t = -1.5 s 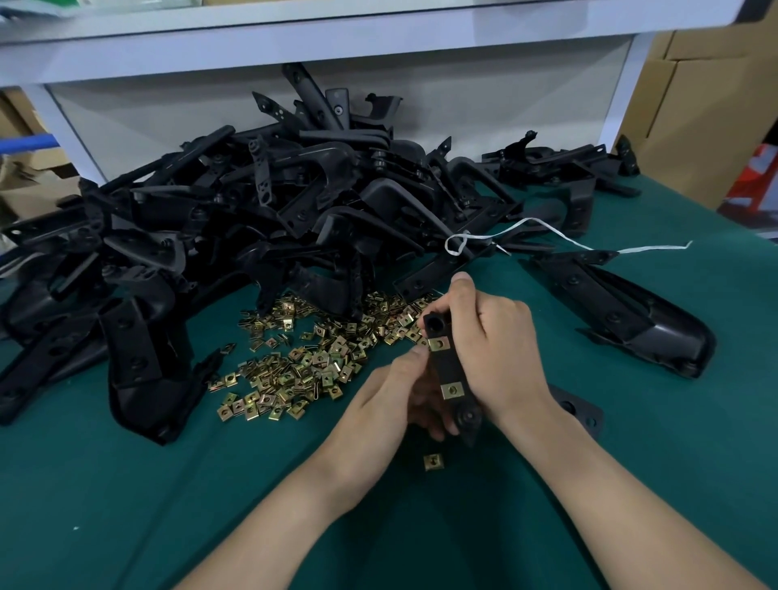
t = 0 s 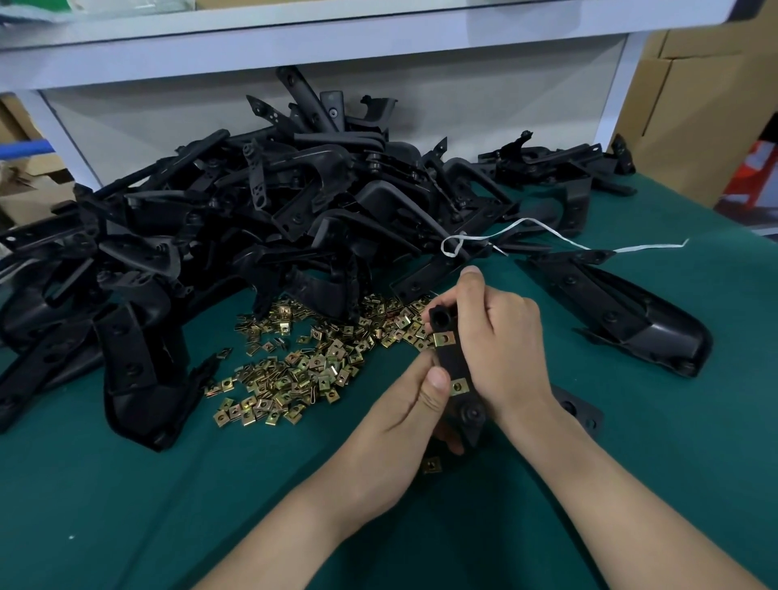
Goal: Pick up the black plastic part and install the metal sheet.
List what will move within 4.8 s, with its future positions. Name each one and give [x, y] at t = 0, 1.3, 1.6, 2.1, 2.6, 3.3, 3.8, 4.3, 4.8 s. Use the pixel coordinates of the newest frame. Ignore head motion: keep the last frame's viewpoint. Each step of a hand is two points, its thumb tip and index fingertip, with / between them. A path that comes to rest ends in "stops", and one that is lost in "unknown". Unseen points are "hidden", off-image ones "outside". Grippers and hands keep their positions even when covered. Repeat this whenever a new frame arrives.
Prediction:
black plastic bracket with two brass clips: [457, 372] [446, 384] [459, 368] [458, 370] [444, 382] [407, 342] [418, 386] stops
left hand: [449, 367]/[481, 366] [420, 345]/[456, 342] [444, 375]/[459, 364] [456, 372]/[461, 365] [419, 332]/[440, 359] [360, 305]/[395, 296] [342, 303]/[366, 298] [339, 302]/[366, 295] [320, 302]/[369, 302]
right hand: [474, 267]/[425, 314] [454, 279]/[417, 324] [473, 267]/[427, 309] [472, 270]/[425, 312] [453, 283]/[416, 322] [399, 306]/[378, 275] [414, 306]/[364, 325] [417, 313]/[355, 328] [411, 317]/[349, 335]

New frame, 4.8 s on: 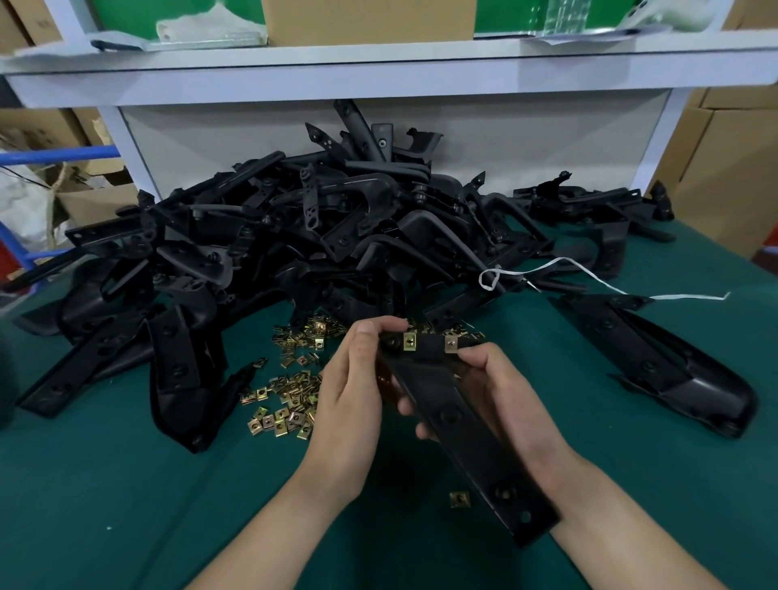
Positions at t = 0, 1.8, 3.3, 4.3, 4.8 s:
black plastic bracket with two brass clips: [455, 420] [469, 439] [473, 438] [436, 309] [450, 362]
left hand: [367, 325]/[412, 329] [379, 352]/[426, 357] [378, 352]/[419, 366] [396, 359]/[401, 304] [448, 393]/[459, 331]
right hand: [453, 348]/[388, 358] [439, 354]/[434, 368] [442, 366]/[445, 393] [473, 330]/[455, 288] [475, 319]/[478, 273]

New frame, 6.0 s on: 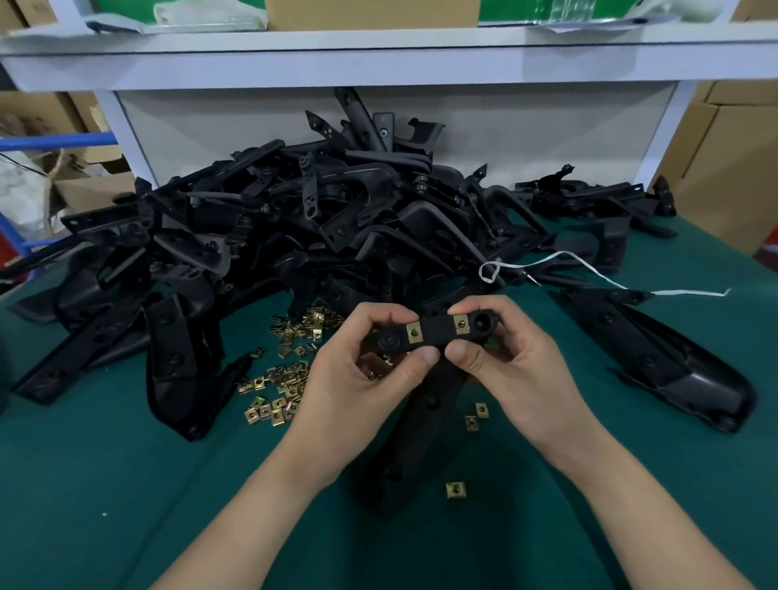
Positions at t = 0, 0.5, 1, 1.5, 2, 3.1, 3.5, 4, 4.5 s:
black plastic bracket with two brass clips: [430, 392] [428, 395] [424, 395] [422, 396] [422, 398] [419, 413] [461, 308] outside hidden
left hand: [433, 351]/[420, 322] [420, 341]/[415, 318] [420, 346]/[407, 320] [422, 348]/[407, 323] [418, 348]/[407, 325] [398, 352]/[415, 336] [448, 316]/[452, 280] [734, 556]/outside unknown
right hand: [449, 343]/[448, 313] [441, 352]/[446, 321] [441, 350]/[437, 323] [440, 350]/[431, 326] [436, 347]/[431, 325] [436, 350]/[423, 362] [507, 334]/[456, 311] outside/[671, 460] unknown

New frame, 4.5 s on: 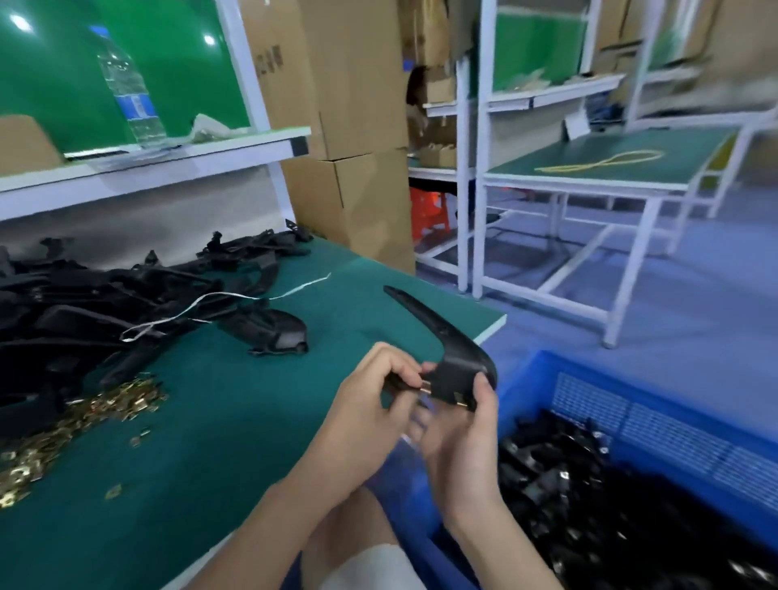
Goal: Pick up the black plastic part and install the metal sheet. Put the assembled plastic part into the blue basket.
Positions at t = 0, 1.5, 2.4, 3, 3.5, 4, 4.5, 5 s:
black plastic bracket: hidden hidden outside [10, 359] [75, 370] [120, 379] stops
left hand: [406, 387]/[412, 384] [297, 364]/[303, 350] [37, 430]/[28, 414] outside [49, 397]/[57, 399] [129, 416]/[121, 416] [124, 418]/[103, 441] [125, 425]/[102, 440]
right hand: [471, 373]/[415, 368] [302, 370]/[291, 352] [151, 377]/[145, 376] [149, 357]/[128, 356] [145, 340]/[113, 346] [161, 337]/[155, 337] [169, 332]/[177, 320] [184, 332]/[208, 297]

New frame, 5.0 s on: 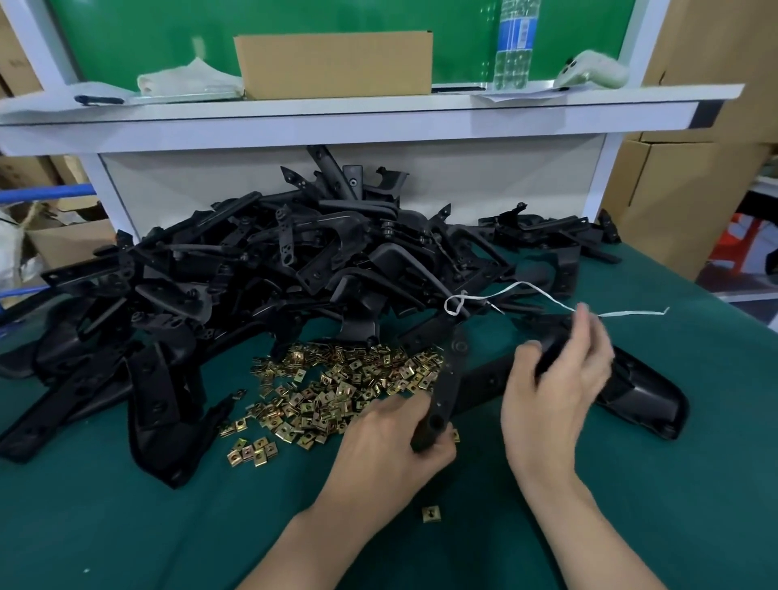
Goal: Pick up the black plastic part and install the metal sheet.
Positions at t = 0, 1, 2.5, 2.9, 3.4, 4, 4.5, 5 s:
black plastic bracket: [479, 382] [461, 401] [458, 405] [458, 405] [457, 406] [454, 413] stops
small brass metal clip: hidden hidden [346, 387] [364, 386] [390, 383] [417, 387] [422, 384] [426, 382]
left hand: [449, 433]/[425, 439] [384, 395]/[348, 363] [351, 380]/[337, 384] [357, 377]/[350, 382] [407, 387]/[409, 380] [432, 389]/[429, 382] [414, 382]/[426, 376] [418, 381]/[430, 370]
right hand: [537, 344]/[579, 308] [470, 353]/[471, 393] [470, 353]/[470, 394] [472, 353]/[459, 392] [475, 351]/[449, 395] [466, 356]/[467, 410] [469, 353]/[465, 409] [467, 351]/[452, 400]

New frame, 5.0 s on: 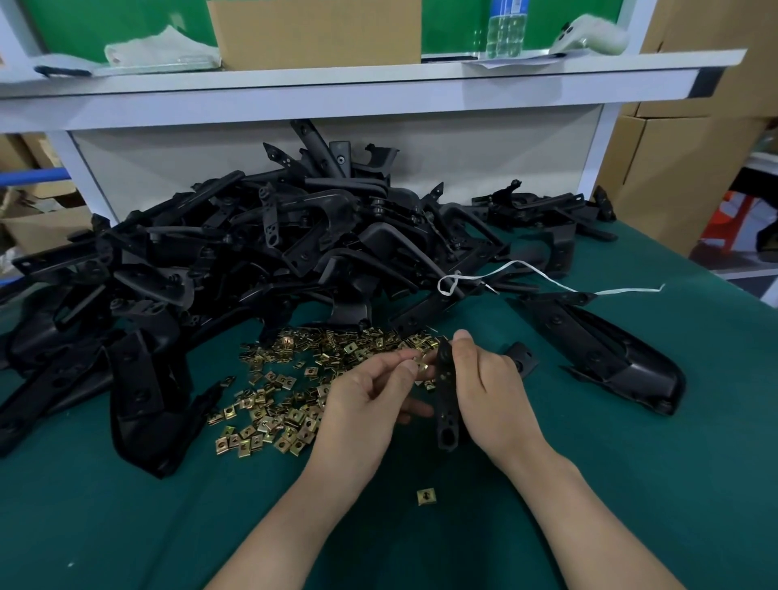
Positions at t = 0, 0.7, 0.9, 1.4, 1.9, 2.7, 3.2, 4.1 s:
small brass metal clip: [419, 364] [422, 365] [423, 365] [402, 355] [428, 376] [431, 376] stops
left hand: [411, 363]/[424, 351] [411, 365]/[422, 353] [411, 365]/[422, 354] [407, 358]/[420, 383] [411, 365]/[426, 389] [417, 367]/[430, 390] [417, 367]/[432, 391] [422, 370]/[444, 379]
right hand: [461, 331]/[446, 382] [462, 333]/[448, 383] [463, 333]/[453, 385] [460, 331]/[464, 389] [461, 331]/[443, 378] [460, 332]/[445, 382] stops

